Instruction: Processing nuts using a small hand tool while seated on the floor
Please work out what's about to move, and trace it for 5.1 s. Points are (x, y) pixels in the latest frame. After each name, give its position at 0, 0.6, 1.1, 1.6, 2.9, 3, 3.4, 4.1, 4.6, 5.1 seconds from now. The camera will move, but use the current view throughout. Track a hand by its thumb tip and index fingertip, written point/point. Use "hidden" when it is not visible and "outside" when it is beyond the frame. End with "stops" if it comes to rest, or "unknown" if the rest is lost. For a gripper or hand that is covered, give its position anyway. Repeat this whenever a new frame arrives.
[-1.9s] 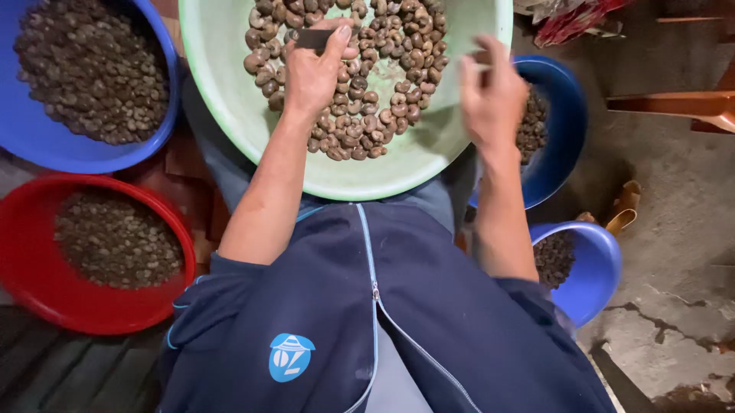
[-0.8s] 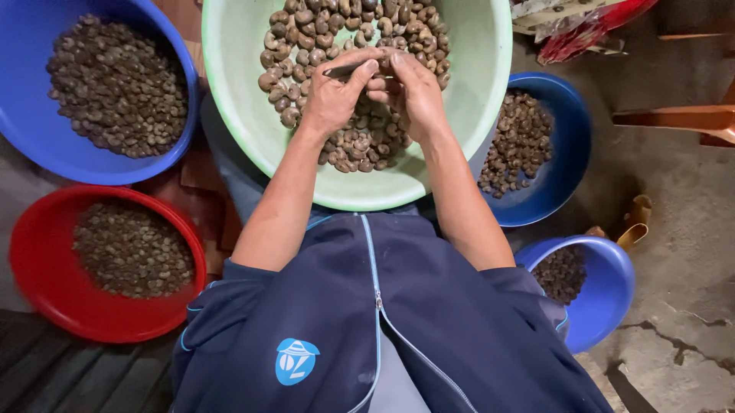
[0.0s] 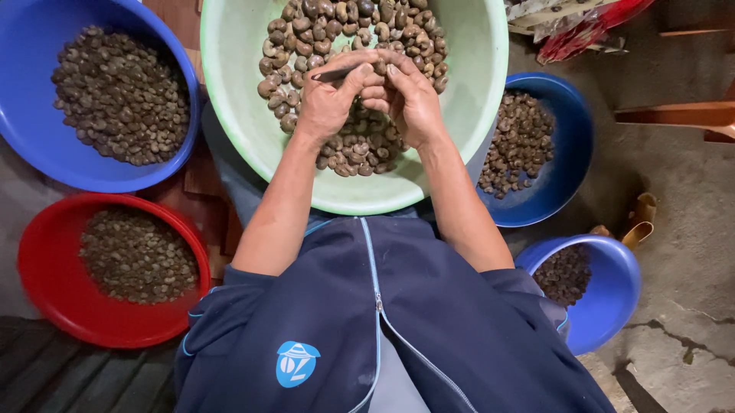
small dark knife blade: (336, 75) (336, 76) (339, 81) (337, 72) (345, 72) (347, 78) (356, 83) (347, 70) stops
brown cashew nut: (380, 68) (378, 70) (385, 75) (432, 65) hidden hidden hidden hidden hidden hidden
left hand: (365, 71)/(374, 60) (369, 72)/(375, 58) (374, 79)/(382, 64) (368, 64)/(375, 53) (370, 71)/(375, 60) (375, 76)/(381, 67) (388, 80)/(397, 69) (380, 69)/(390, 58) stops
right hand: (392, 70)/(379, 52) (379, 78)/(377, 55) (393, 76)/(381, 55) (429, 68)/(428, 46) (397, 106)/(405, 102) (397, 90)/(401, 97) (407, 78)/(400, 75) (395, 85)/(394, 73) (389, 81)/(392, 56) (395, 81)/(395, 57)

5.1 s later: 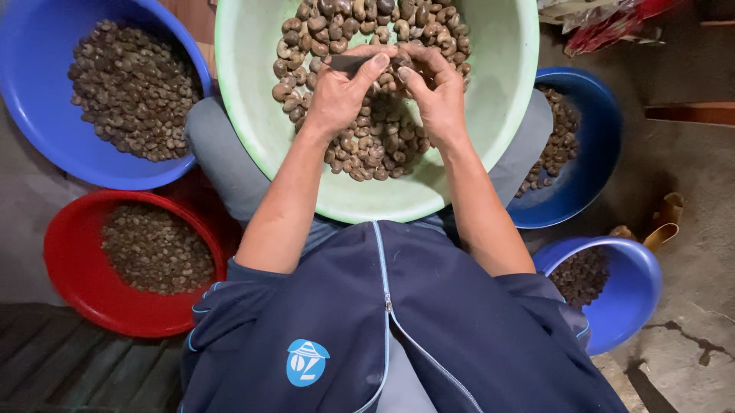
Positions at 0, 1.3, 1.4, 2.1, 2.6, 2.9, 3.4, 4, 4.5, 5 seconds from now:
brown cashew nut: (400, 63) (581, 108) hidden hidden hidden hidden hidden hidden hidden hidden
brown cashew nut: hidden hidden hidden hidden (397, 66) (397, 69) (398, 71) (574, 90) hidden hidden
left hand: (383, 61)/(394, 51) (376, 64)/(382, 55) (375, 64)/(382, 57) (371, 57)/(378, 44) (384, 68)/(392, 59) (384, 72)/(394, 62) (388, 75)/(397, 64) (370, 52)/(378, 40) (375, 60)/(382, 52) (374, 61)/(381, 54)
right hand: (403, 73)/(403, 47) (579, 117)/(602, 105) (586, 120)/(604, 108) (389, 96)/(393, 89) (403, 74)/(401, 54) (402, 79)/(404, 60) (406, 75)/(400, 65) (564, 93)/(581, 79) (484, 78)/(492, 61) (415, 66)/(408, 76)

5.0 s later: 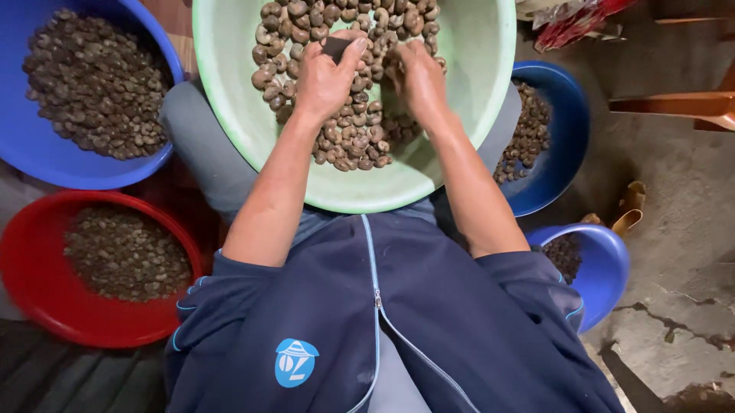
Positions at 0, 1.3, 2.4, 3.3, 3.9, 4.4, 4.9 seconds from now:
brown cashew nut: hidden (385, 49) (388, 57) (548, 85) hidden hidden hidden
left hand: (359, 45)/(366, 38) (373, 48)/(382, 37) (376, 56)/(388, 45) (358, 40)/(364, 26) (361, 44)/(366, 34) (366, 41)/(372, 27) (374, 49)/(383, 38)
right hand: (400, 51)/(393, 62) (394, 57)/(389, 36) (384, 67)/(390, 42) (552, 91)/(572, 80) (425, 69)/(411, 50) (391, 65)/(387, 52) (394, 58)/(388, 38)

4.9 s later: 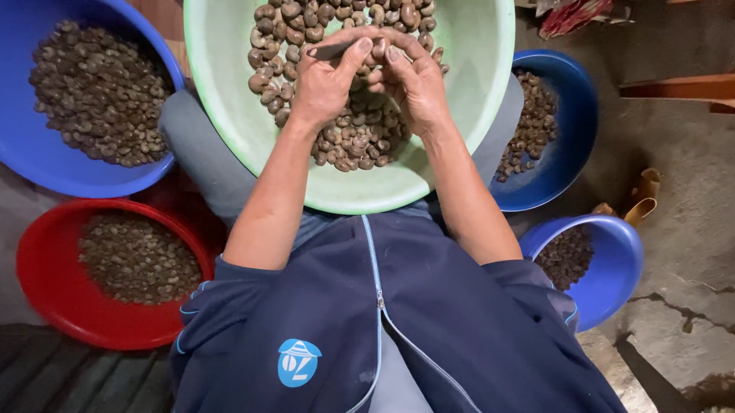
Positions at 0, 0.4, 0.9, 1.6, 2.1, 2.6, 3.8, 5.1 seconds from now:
brown cashew nut: (380, 48) (382, 50) (384, 51) (389, 50) (386, 48) (386, 54) (389, 61) (401, 59)
left hand: (368, 46)/(377, 33) (369, 50)/(379, 40) (367, 49)/(376, 37) (369, 48)/(379, 38) (376, 61)/(387, 55) (369, 49)/(381, 42) (374, 58)/(384, 49) (361, 49)/(368, 39)
right hand: (390, 53)/(384, 32) (382, 63)/(380, 34) (386, 61)/(382, 38) (390, 61)/(388, 31) (385, 68)/(387, 35) (385, 71)/(387, 33) (379, 76)/(391, 41) (392, 69)/(403, 46)

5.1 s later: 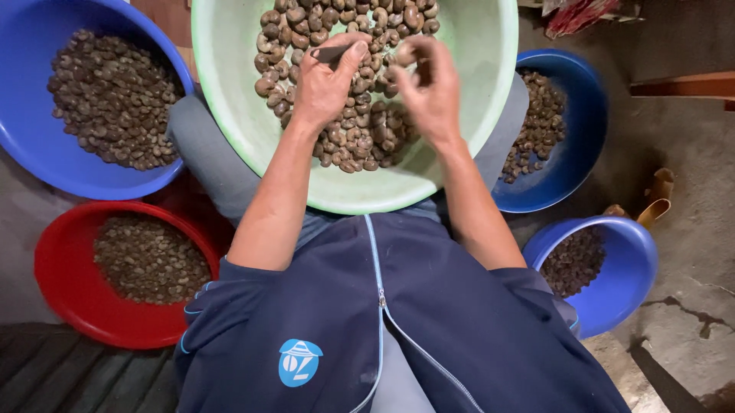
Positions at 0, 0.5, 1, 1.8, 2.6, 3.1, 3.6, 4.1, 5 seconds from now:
brown cashew nut: (403, 57) (549, 90) hidden hidden hidden hidden hidden hidden hidden
brown cashew nut: hidden hidden hidden (383, 56) (386, 60) (389, 57) (392, 56) (560, 65) hidden
left hand: (362, 49)/(370, 39) (351, 45)/(358, 39) (350, 46)/(355, 34) (369, 58)/(378, 46) (369, 57)/(379, 49) (369, 56)/(380, 45) (369, 61)/(380, 49) (357, 46)/(365, 38) (356, 48)/(360, 35)
right hand: (394, 68)/(404, 45) (547, 105)/(578, 74) (412, 83)/(396, 64) (386, 64)/(384, 45) (390, 64)/(393, 53) (392, 60)/(388, 58) (400, 57)/(390, 61) (556, 74)/(554, 68) (404, 91)/(395, 75)

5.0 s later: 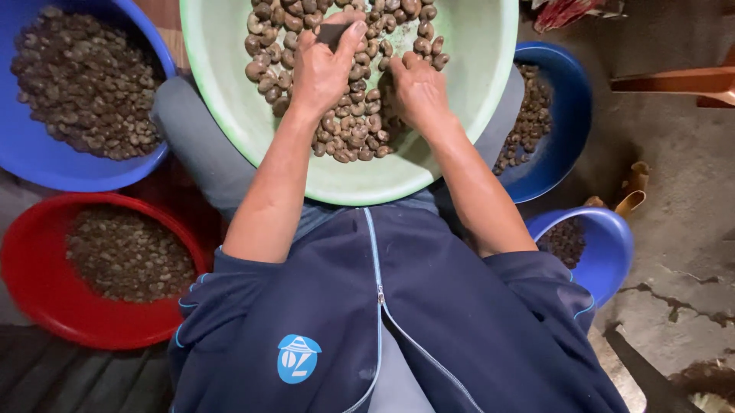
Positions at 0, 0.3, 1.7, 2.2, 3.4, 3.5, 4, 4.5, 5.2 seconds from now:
small dark knife blade: (333, 33) (330, 34) (345, 46) (340, 41) (341, 44) (342, 44) stops
brown cashew nut: hidden (395, 39) (391, 49) (389, 46) (392, 47) stops
left hand: (359, 30)/(363, 17) (363, 29)/(372, 18) (379, 50)/(389, 39) (376, 40)/(386, 28) (377, 46)/(386, 35) (378, 47)/(387, 37) stops
right hand: (403, 79)/(394, 63) (397, 49)/(395, 35) (385, 62)/(396, 43) (382, 63)/(395, 46) (388, 60)/(390, 41) (388, 61)/(392, 38) (383, 66)/(391, 41) (389, 63)/(378, 60) (397, 57)/(381, 47)

